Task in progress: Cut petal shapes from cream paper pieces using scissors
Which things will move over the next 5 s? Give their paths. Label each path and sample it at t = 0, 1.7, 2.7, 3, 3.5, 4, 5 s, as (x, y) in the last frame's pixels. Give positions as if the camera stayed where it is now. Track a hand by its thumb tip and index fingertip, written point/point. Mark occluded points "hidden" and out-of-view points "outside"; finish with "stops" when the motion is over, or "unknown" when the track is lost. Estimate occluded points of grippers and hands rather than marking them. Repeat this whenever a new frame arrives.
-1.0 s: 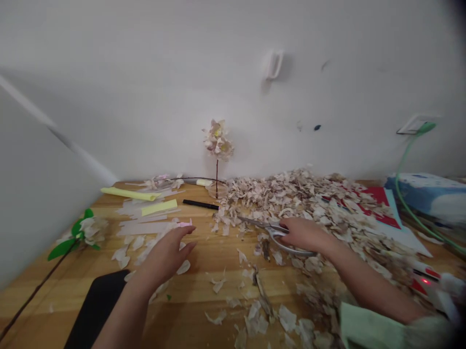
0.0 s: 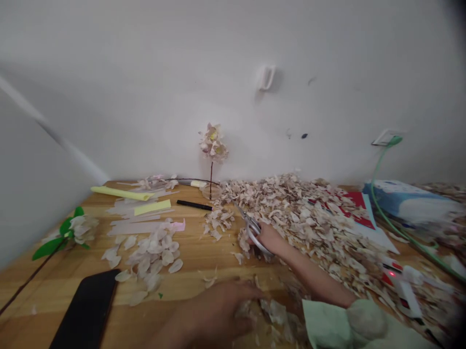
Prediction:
scissors with grey-white handles: (251, 226) hidden (244, 231) (253, 228) (252, 230) (252, 229) (240, 239)
small cream papery piece: hidden (242, 262) (240, 258) (239, 251) (238, 255) (236, 254) (239, 261)
left hand: (250, 317)/(268, 299) (238, 266)/(245, 253) (237, 267)/(234, 238) (236, 259)/(231, 236) (232, 249)/(234, 254) (228, 249)/(231, 250) (236, 262)/(243, 254)

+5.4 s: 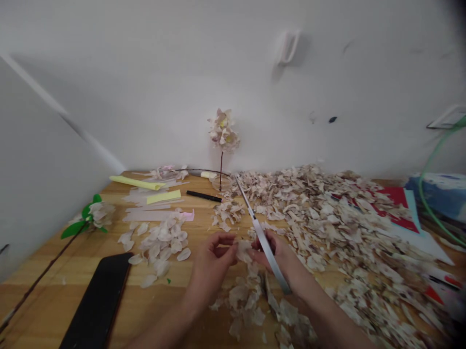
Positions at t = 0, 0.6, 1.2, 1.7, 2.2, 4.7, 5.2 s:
scissors with grey-white handles: (257, 225) (258, 227) (255, 242) (255, 256) (255, 256) hidden (259, 262)
small cream papery piece: (244, 251) (242, 248) (211, 217) (214, 217) (214, 217) (216, 215) (213, 217)
left hand: (239, 243)/(236, 238) (245, 246)/(239, 241) (213, 220)/(210, 216) (213, 217)/(213, 215) (215, 219)/(215, 218) (218, 214)/(214, 216) (214, 213)/(213, 214)
right hand: (248, 249)/(255, 242) (247, 249)/(256, 238) (250, 264)/(251, 245) (256, 286)/(252, 255) (252, 281)/(250, 265) unknown

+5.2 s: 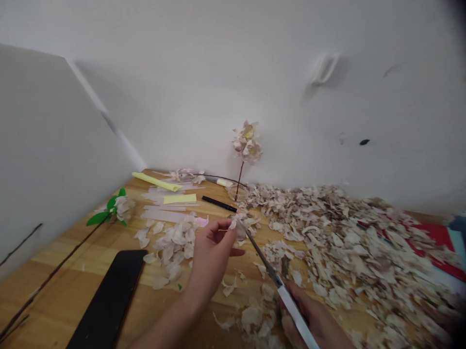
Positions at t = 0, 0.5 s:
right hand: (280, 315)/(271, 302) (282, 315)/(270, 287)

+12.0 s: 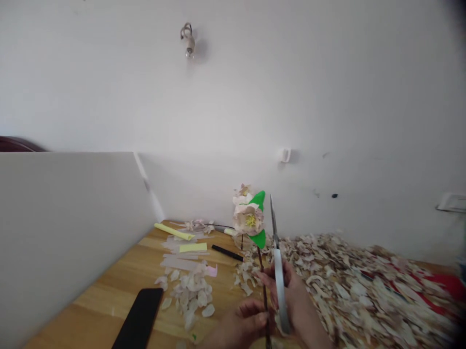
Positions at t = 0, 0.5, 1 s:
scissors with grey-white handles: (277, 252) (284, 254) (290, 256)
left hand: (263, 317)/(266, 313) (241, 225)/(233, 215) (255, 237)/(246, 228)
right hand: (257, 271)/(269, 269) (260, 275)/(277, 276) (266, 274)/(279, 278)

